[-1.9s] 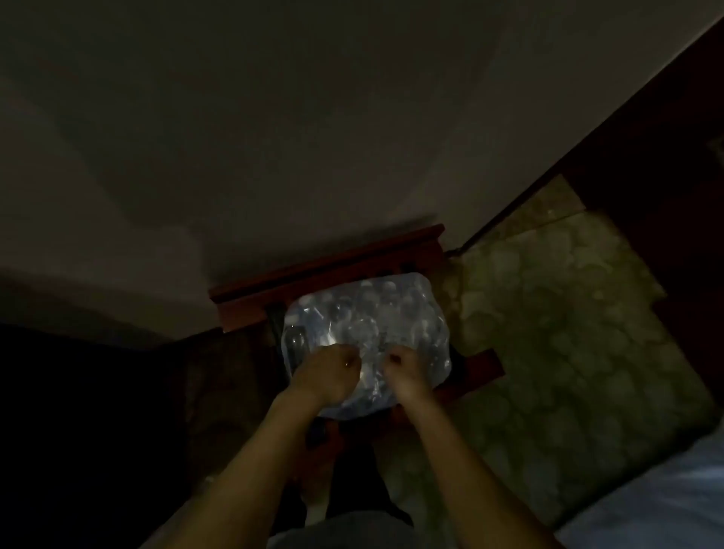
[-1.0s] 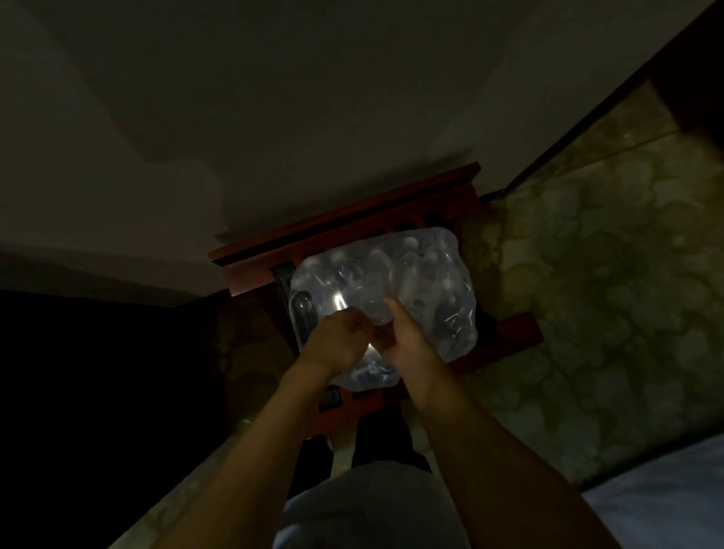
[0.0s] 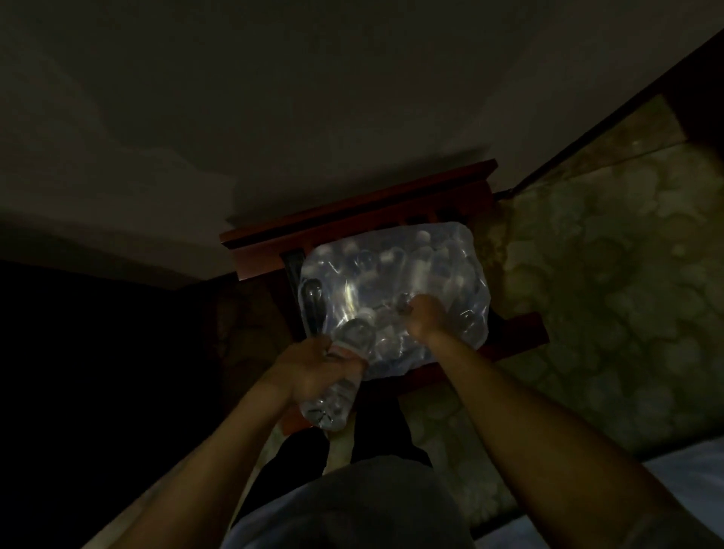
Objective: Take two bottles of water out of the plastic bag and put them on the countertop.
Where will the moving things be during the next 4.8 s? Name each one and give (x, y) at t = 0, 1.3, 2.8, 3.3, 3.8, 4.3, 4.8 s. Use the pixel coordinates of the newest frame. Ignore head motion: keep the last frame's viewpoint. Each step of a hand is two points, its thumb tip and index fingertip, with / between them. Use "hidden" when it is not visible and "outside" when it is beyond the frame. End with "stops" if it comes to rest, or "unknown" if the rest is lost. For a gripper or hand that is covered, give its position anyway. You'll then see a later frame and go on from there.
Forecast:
clear water bottle with white cap: (338, 376) (267, 414) hidden hidden hidden hidden hidden
clear water bottle with white cap: (419, 283) (385, 350) hidden hidden hidden hidden hidden
left hand: (368, 361)/(348, 355) (337, 323)/(335, 334) unknown
right hand: (400, 310)/(402, 318) (380, 282)/(432, 292) unknown

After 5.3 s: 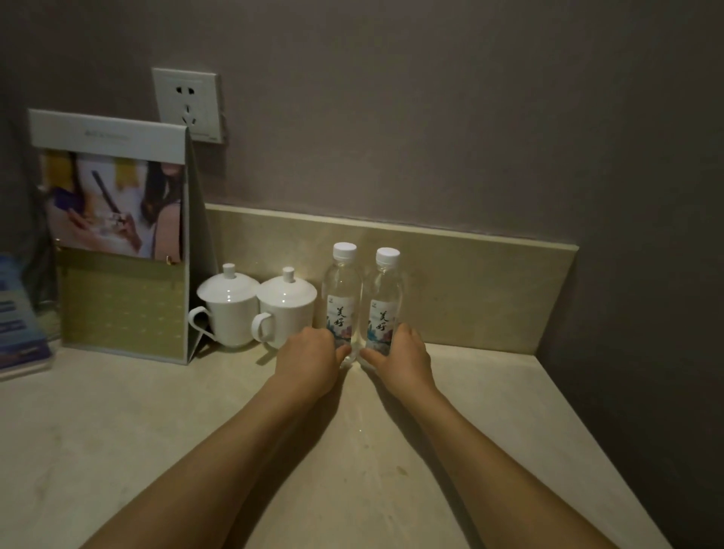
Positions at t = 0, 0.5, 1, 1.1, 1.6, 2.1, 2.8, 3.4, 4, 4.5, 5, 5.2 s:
left hand: (350, 343)/(328, 349) (345, 334)/(326, 340) (345, 330)/(325, 336) (345, 330)/(326, 336) (344, 330)/(327, 338) (343, 328)/(326, 335) (350, 329)/(327, 338) (643, 365)/(613, 408) outside outside outside outside
right hand: (362, 348)/(390, 332) (360, 338)/(387, 325) (356, 335)/(385, 320) (356, 336)/(384, 321) (357, 335)/(385, 322) (358, 334)/(389, 322) (357, 338)/(392, 325) outside outside outside outside outside

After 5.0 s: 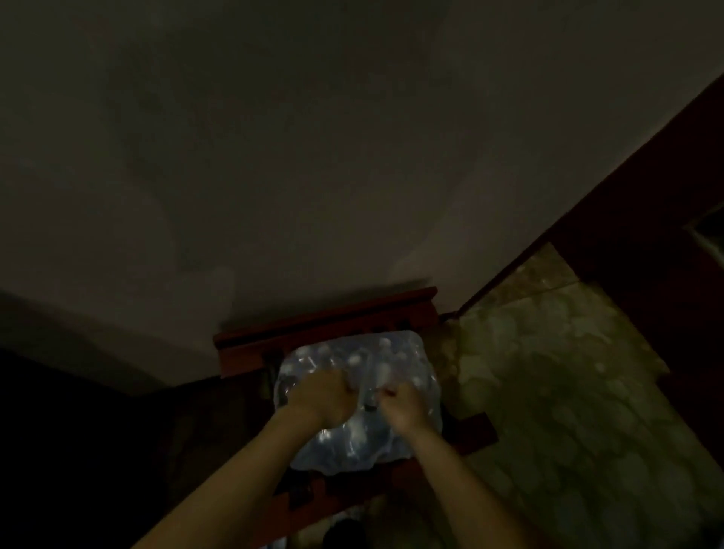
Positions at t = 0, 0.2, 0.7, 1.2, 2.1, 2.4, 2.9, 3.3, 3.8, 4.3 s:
clear water bottle with white cap: hidden hidden hidden hidden hidden (369, 412) (358, 373) (217, 319) hidden hidden
clear water bottle with white cap: hidden hidden hidden hidden (403, 399) (420, 396) (424, 363) (368, 363) hidden hidden
left hand: (352, 386)/(341, 401) (353, 397)/(352, 409) (347, 414)/(345, 412) (353, 405)/(352, 415) (369, 386)/(369, 407) (380, 387)/(379, 404) (368, 356)/(374, 373) (209, 385)/(261, 384) unknown
right hand: (383, 392)/(384, 407) (370, 394)/(368, 403) (365, 383)/(382, 390) (365, 387)/(367, 398) (387, 379)/(408, 389) (392, 375)/(411, 382) (410, 331)/(422, 360) (357, 327)/(345, 341) unknown

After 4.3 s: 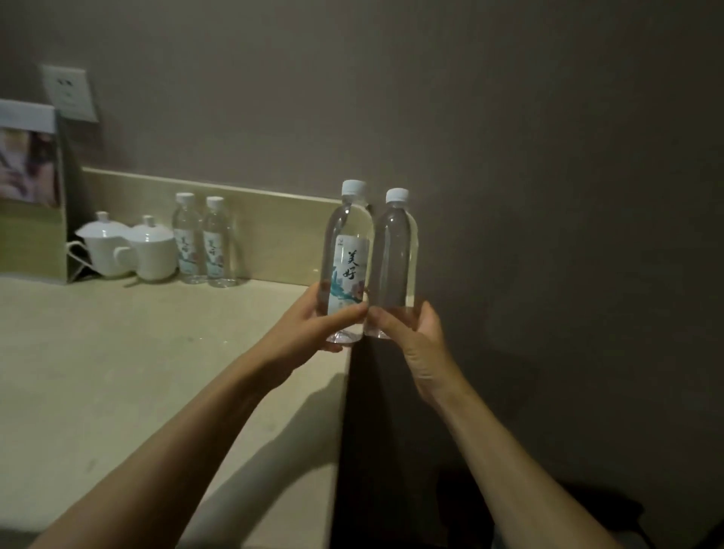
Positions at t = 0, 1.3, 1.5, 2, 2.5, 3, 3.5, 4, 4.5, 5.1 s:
clear water bottle with white cap: (347, 263) (230, 262) (233, 260) (240, 260) (244, 254) (250, 252) (254, 249) (254, 249) (251, 247) (235, 238)
clear water bottle with white cap: (393, 265) (256, 262) (254, 260) (259, 259) (262, 253) (267, 249) (273, 247) (272, 247) (271, 247) (262, 240)
left hand: (367, 305)/(356, 282) (238, 289)/(232, 268) (240, 285)/(235, 266) (239, 287)/(233, 284) (242, 279)/(228, 288) (250, 275)/(238, 286) (254, 271)/(243, 280) (254, 271)/(244, 281) (250, 272)/(248, 281) (254, 249)/(255, 264)
right hand: (369, 310)/(386, 291) (250, 290)/(263, 267) (246, 285)/(266, 266) (248, 283)/(272, 278) (253, 276)/(278, 269) (257, 270)/(282, 267) (263, 267)/(286, 266) (264, 267)/(286, 266) (262, 267)/(285, 265) (282, 255)/(298, 254)

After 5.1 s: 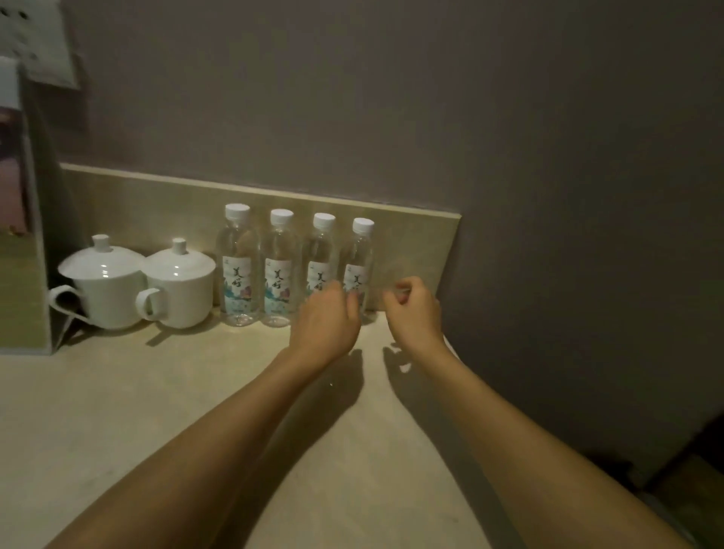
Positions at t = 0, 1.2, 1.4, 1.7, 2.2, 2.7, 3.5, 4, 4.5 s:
clear water bottle with white cap: hidden hidden hidden hidden hidden hidden (630, 540) outside outside
left hand: (354, 284)/(347, 301) outside outside/(718, 493) (708, 490)/(695, 505) (664, 535)/(657, 539) outside/(618, 545) outside outside outside
right hand: (388, 288)/(397, 282) outside outside outside (655, 526)/(650, 534) (637, 546)/outside (636, 542)/outside (655, 535)/outside (673, 547)/outside

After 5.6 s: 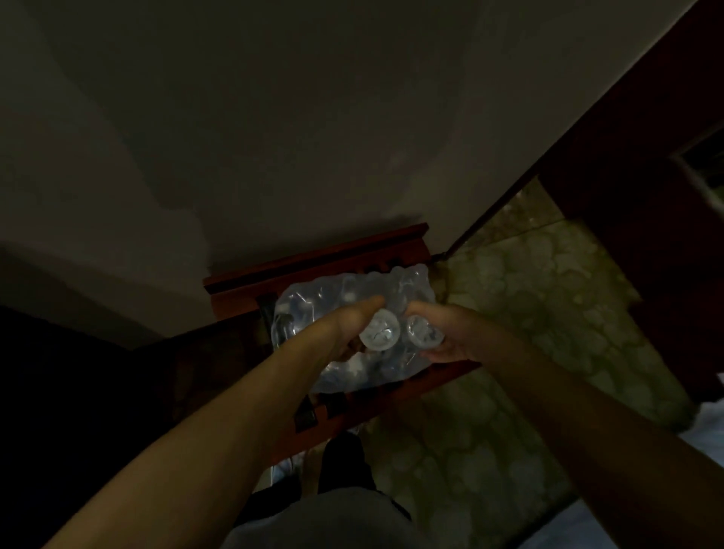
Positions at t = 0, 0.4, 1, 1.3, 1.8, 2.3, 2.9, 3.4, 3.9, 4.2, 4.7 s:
clear water bottle with white cap: (379, 329) (380, 280) (24, 270) hidden hidden hidden hidden hidden hidden hidden hidden
clear water bottle with white cap: (424, 329) (439, 295) hidden hidden hidden hidden hidden hidden hidden hidden hidden
left hand: (379, 294)/(384, 321) (400, 270)/(393, 294) (126, 399)/(150, 287) unknown
right hand: (400, 316)/(404, 326) (431, 288)/(434, 293) (217, 427)/(156, 278) unknown

